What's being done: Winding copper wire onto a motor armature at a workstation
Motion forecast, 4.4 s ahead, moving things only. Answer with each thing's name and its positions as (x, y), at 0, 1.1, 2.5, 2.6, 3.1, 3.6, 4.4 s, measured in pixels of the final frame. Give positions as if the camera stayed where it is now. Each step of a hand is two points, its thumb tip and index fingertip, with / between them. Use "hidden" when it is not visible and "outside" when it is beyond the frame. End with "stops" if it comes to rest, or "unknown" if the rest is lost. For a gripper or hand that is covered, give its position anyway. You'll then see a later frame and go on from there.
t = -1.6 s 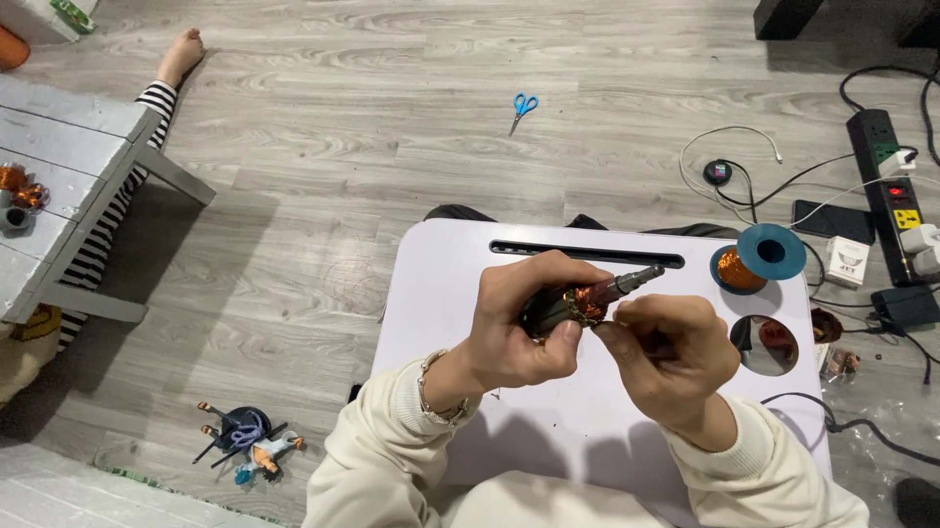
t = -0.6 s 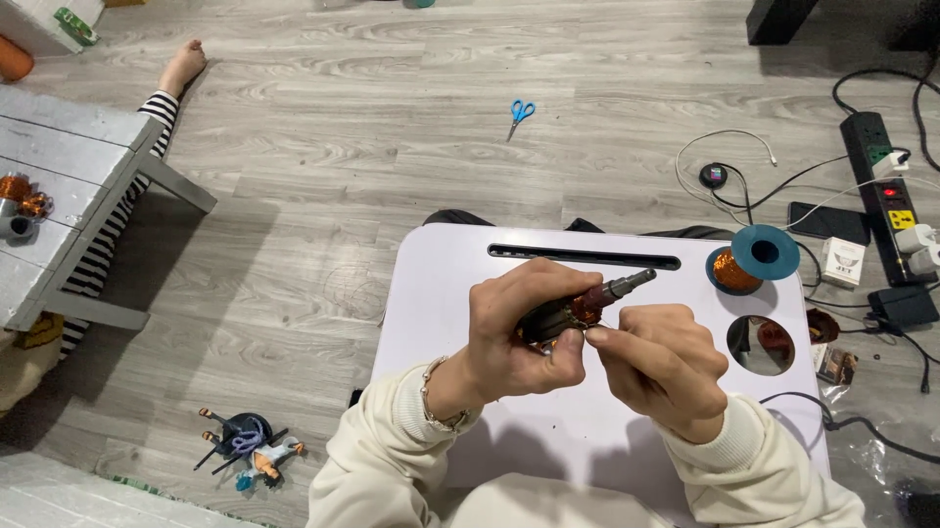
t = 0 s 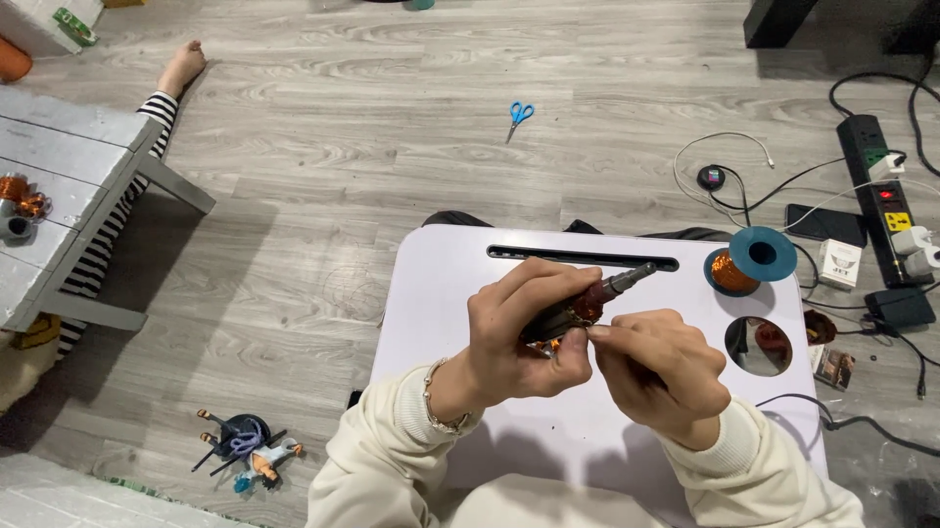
motor armature with copper windings: (579, 309) (575, 306) (573, 311) (574, 308) (572, 295) (572, 298) (577, 287)
left hand: (579, 324)/(598, 274) (574, 333)/(586, 278) (571, 337)/(591, 295) (568, 338)/(594, 296) (571, 310)/(604, 272) (572, 312)/(603, 276) (550, 286)/(578, 238)
right hand: (602, 315)/(583, 324) (605, 325)/(619, 317) (594, 330)/(610, 318) (594, 330)/(609, 319) (595, 303)/(607, 299) (597, 308)/(606, 304) (591, 298)/(600, 259)

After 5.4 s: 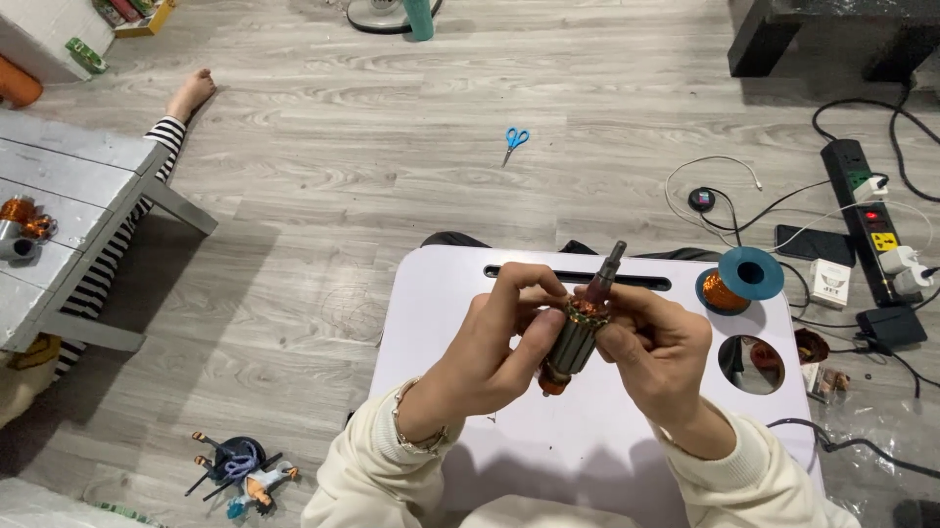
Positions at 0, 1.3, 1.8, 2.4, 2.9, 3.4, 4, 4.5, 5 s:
motor armature with copper windings: (582, 323) (586, 330) (575, 333) (578, 338) (578, 336) (580, 326) (586, 278) (570, 289) (570, 296)
left hand: (554, 314)/(568, 294) (562, 332)/(564, 325) (550, 327)/(558, 328) (553, 351)/(552, 336) (556, 351)/(552, 333) (560, 341)/(555, 324) (581, 292)/(611, 274) (560, 299)/(595, 288) (563, 312)/(597, 274)
right hand: (601, 326)/(591, 288) (613, 318)/(580, 288) (597, 337)/(577, 303) (596, 352)/(584, 306) (595, 348)/(589, 300) (600, 335)/(586, 291) (599, 292)/(599, 257) (597, 305)/(598, 307) (591, 305)/(596, 306)

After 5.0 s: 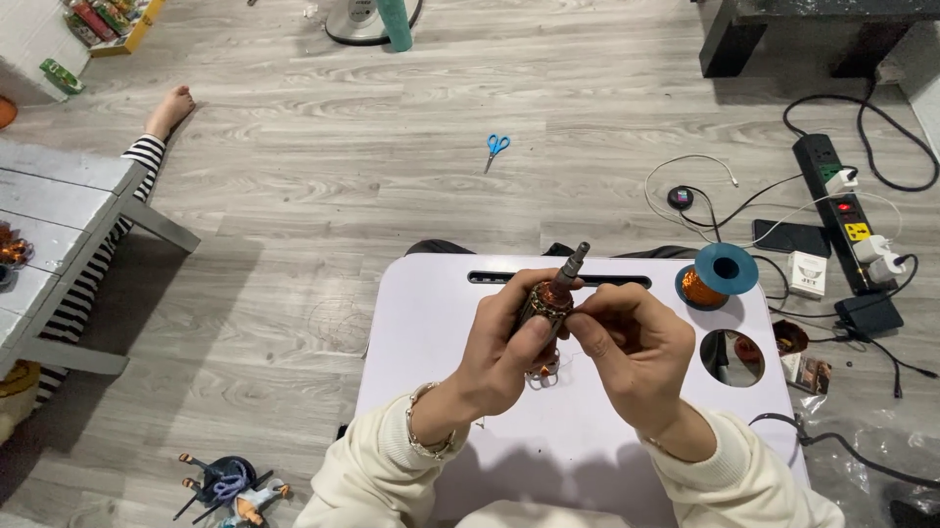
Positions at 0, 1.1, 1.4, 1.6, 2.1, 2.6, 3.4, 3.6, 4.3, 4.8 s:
right hand: (570, 314)/(574, 315) (554, 315)/(566, 320) (556, 315)/(566, 323) (557, 321)/(568, 328) (551, 321)/(563, 328) (552, 322)/(566, 330) (567, 323)/(573, 331) (567, 322)/(571, 330) (564, 337)/(576, 324) (570, 328)/(575, 331)

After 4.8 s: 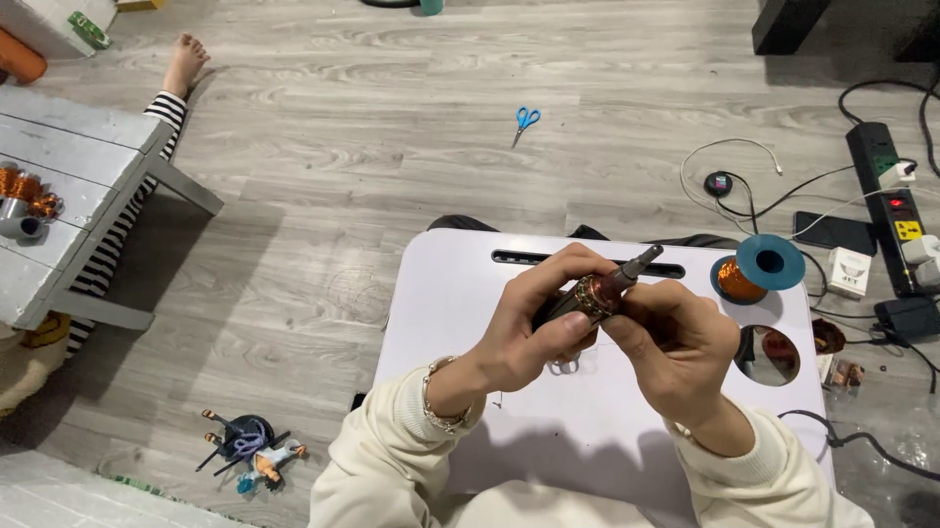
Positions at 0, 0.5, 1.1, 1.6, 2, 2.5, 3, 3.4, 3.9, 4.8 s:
left hand: (583, 312)/(620, 270) (589, 296)/(622, 248) (585, 323)/(610, 271) (599, 325)/(617, 276) (584, 318)/(611, 289) (585, 325)/(596, 281) (580, 297)/(610, 258) (595, 322)/(602, 268) (592, 317)/(601, 274) (585, 299)/(612, 274)
right hand: (610, 311)/(615, 315) (620, 306)/(620, 309) (619, 315)/(634, 296) (629, 307)/(647, 302) (622, 323)/(633, 306) (629, 311)/(645, 306) (623, 312)/(632, 299) (611, 317)/(624, 305) (619, 302)/(630, 301) (611, 318)/(621, 312)

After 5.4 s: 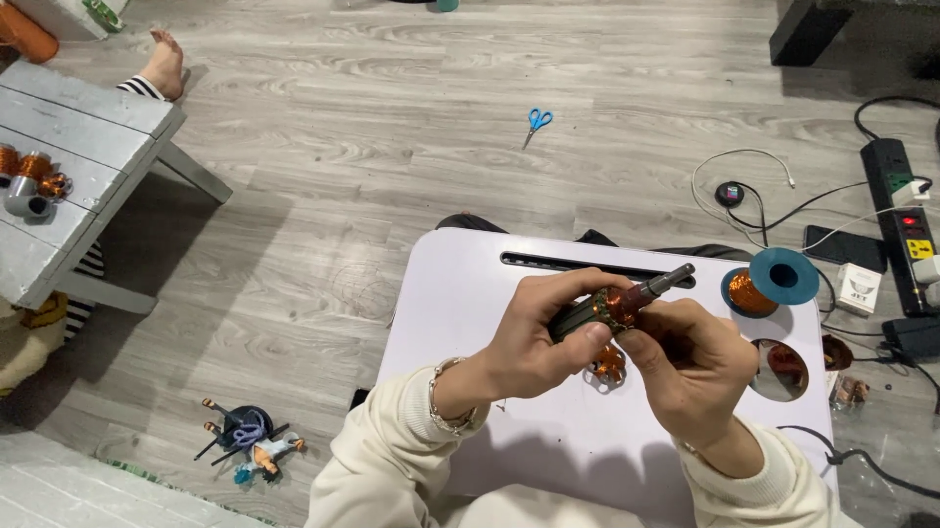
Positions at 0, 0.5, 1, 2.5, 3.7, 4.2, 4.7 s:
left hand: (605, 336)/(635, 296) (598, 304)/(640, 269) (599, 320)/(634, 285) (594, 320)/(629, 272) (596, 299)/(624, 259) (579, 282)/(625, 276) (584, 344)/(623, 289)
right hand: (619, 337)/(632, 315) (628, 311)/(634, 319) (617, 317)/(631, 306) (614, 319)/(625, 306) (618, 314)/(624, 300) (618, 324)/(627, 315) (612, 342)/(632, 333)

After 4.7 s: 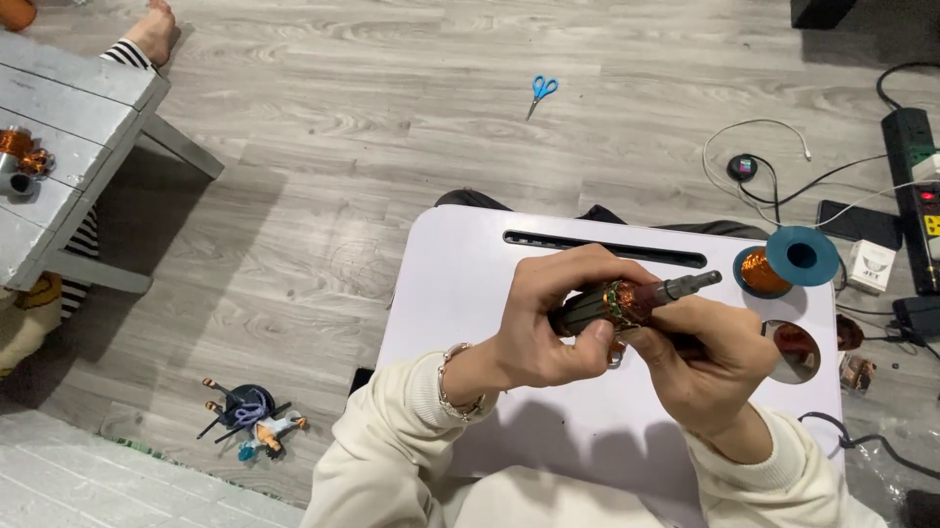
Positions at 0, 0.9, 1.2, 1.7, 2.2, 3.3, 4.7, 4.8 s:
motor armature with copper windings: (620, 304) (620, 303) (621, 297) (620, 287) (616, 290) (619, 297) (635, 281) (635, 281)
left hand: (599, 339)/(643, 282) (610, 337)/(646, 284) (605, 340)/(642, 280) (606, 322)/(650, 259) (605, 312)/(650, 267) (616, 336)/(646, 283) (631, 282)/(632, 230) (633, 284)/(633, 229)
right hand: (626, 335)/(647, 325) (632, 317)/(635, 329) (628, 326)/(648, 316) (623, 315)/(640, 300) (623, 315)/(634, 307) (630, 324)/(640, 308) (643, 302)/(660, 296) (643, 303)/(662, 297)

